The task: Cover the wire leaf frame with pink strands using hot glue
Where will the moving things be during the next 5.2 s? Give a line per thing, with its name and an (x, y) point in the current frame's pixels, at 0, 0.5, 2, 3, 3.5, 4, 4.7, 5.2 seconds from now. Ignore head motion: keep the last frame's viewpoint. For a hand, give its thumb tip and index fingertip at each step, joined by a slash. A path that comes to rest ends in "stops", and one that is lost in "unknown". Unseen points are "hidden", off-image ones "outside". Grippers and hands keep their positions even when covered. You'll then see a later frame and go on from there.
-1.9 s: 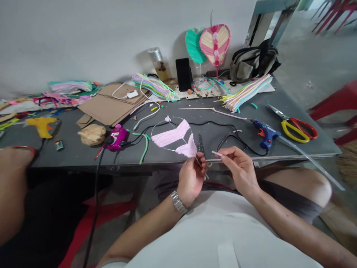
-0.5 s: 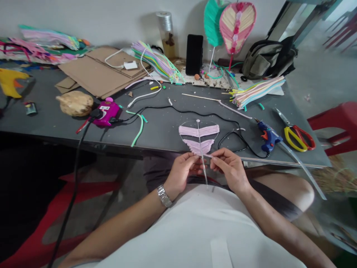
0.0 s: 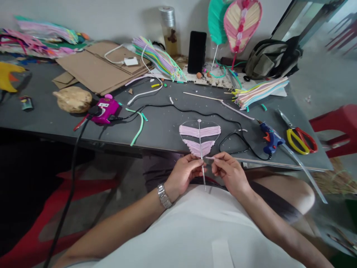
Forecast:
wire leaf frame with pink strands: (200, 138) (199, 139) (200, 133) (223, 132) (224, 133) (229, 138) (231, 139) (226, 138)
short pink pipe cleaner strand: (210, 158) (204, 163) (200, 161) (208, 157) (207, 158) (208, 157) (208, 155) (205, 154)
left hand: (207, 161)/(202, 162) (200, 162)/(199, 165) (199, 158)/(196, 163) (207, 159)/(202, 164) (209, 159)/(205, 157) (210, 160)/(208, 166) (208, 154)/(208, 158) (205, 151)/(203, 153)
right hand: (214, 159)/(216, 161) (208, 164)/(209, 165) (201, 162)/(203, 163) (210, 157)/(213, 162) (210, 158)/(213, 161) (211, 157)/(209, 167) (213, 154)/(211, 164) (217, 151)/(215, 158)

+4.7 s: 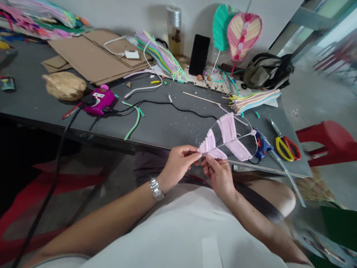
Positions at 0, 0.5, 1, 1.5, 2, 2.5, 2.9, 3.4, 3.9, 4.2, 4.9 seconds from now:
wire leaf frame with pink strands: (226, 141) (221, 140) (217, 138) (218, 138) (219, 139) (219, 142) (220, 143) (220, 145) (222, 149) stops
left hand: (203, 154)/(202, 158) (200, 151)/(197, 153) (200, 151)/(196, 152) (201, 150)/(198, 152) (201, 154)/(199, 154) (200, 153)/(197, 154) (200, 155)/(198, 153) (200, 155)/(198, 154) (200, 159)/(198, 156) (203, 160)/(200, 157) (203, 160)/(200, 153)
right hand: (208, 155)/(205, 164) (211, 152)/(209, 159) (210, 152)/(208, 159) (210, 152)/(209, 159) (210, 152)/(209, 160) (211, 163)/(207, 165) (206, 142)/(204, 151) (206, 142)/(206, 150) (207, 145)/(204, 150) (208, 145)/(206, 151) (204, 152)/(205, 156)

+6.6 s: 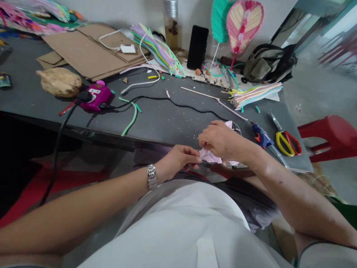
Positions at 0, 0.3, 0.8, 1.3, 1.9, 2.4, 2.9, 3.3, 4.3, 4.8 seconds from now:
wire leaf frame with pink strands: (220, 147) (220, 148) (221, 150) (222, 151) (224, 149) (225, 150) stops
left hand: (203, 161)/(198, 160) (204, 162)/(198, 161) (203, 162)/(197, 161) (205, 163)/(199, 162) (205, 162)/(200, 161) (205, 159)/(202, 151) (203, 159)/(201, 149) (205, 158)/(202, 150) (207, 160)/(200, 161) (207, 159)/(204, 161)

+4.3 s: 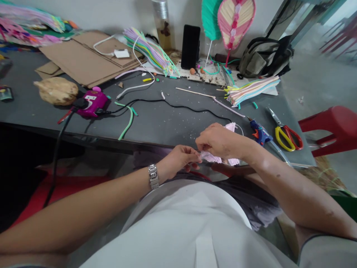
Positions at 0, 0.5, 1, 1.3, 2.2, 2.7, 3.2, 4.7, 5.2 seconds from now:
wire leaf frame with pink strands: (221, 147) (224, 149) (224, 149) (225, 147) (211, 133) (199, 124) (200, 123) (203, 126) (208, 128)
blue hot glue gun: (261, 132) (261, 132) (261, 132) (261, 132) (261, 132) (261, 132) hidden (242, 142) (226, 150)
left hand: (203, 159)/(197, 160) (204, 158)/(201, 160) (206, 159)/(201, 159) (207, 158)/(201, 157) (200, 149)/(194, 148) (192, 140)/(185, 137) (188, 139)/(183, 138) (192, 141)/(185, 142) (195, 144)/(189, 146)
right hand: (205, 148)/(205, 153) (207, 147)/(206, 152) (207, 147)/(206, 152) (206, 147)/(207, 153) (301, 143)/(297, 144) (268, 135)/(273, 143) unknown

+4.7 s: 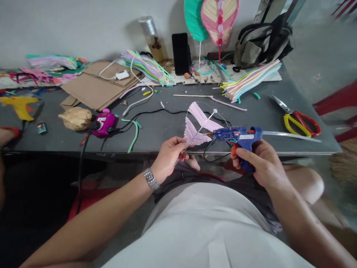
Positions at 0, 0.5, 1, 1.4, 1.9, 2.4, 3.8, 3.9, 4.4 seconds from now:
wire leaf frame with pink strands: (201, 127) (206, 129) (207, 130) (208, 130) (209, 131) stops
blue hot glue gun: (241, 138) (227, 149) (220, 152) (220, 152) (218, 153) stops
left hand: (192, 144)/(186, 147) (196, 147)/(190, 149) (196, 148)/(192, 150) (196, 148)/(193, 150) stops
right hand: (236, 149)/(238, 148) (217, 158)/(218, 160) (213, 160)/(218, 161) (215, 160)/(220, 162) (214, 160)/(220, 163) (214, 160)/(220, 166) stops

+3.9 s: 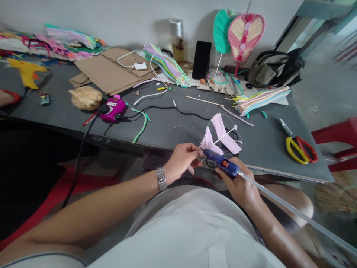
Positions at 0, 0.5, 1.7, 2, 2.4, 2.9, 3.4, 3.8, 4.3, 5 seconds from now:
wire leaf frame with pink strands: (220, 138) (220, 139) (215, 135) (214, 136) (217, 136) (216, 138) (217, 139) (217, 139) (217, 139) (214, 130)
blue hot glue gun: (223, 163) (223, 163) (280, 145) (269, 144) stops
left hand: (203, 154)/(200, 155) (203, 154)/(201, 155) (198, 150)/(196, 150) (197, 151)/(195, 150) (201, 153)/(196, 152) (200, 156)/(197, 154) (202, 156)/(198, 155) (201, 154)/(198, 154) (202, 154)/(198, 153) (203, 150)/(198, 150)
right hand: (220, 167)/(225, 174) (219, 166)/(225, 174) (266, 147)/(269, 152) (267, 148)/(270, 147) (201, 143)/(198, 147) (202, 147)/(199, 151) (206, 152)/(199, 152) (209, 158)/(198, 155) (208, 162)/(197, 153) (217, 162)/(211, 158)

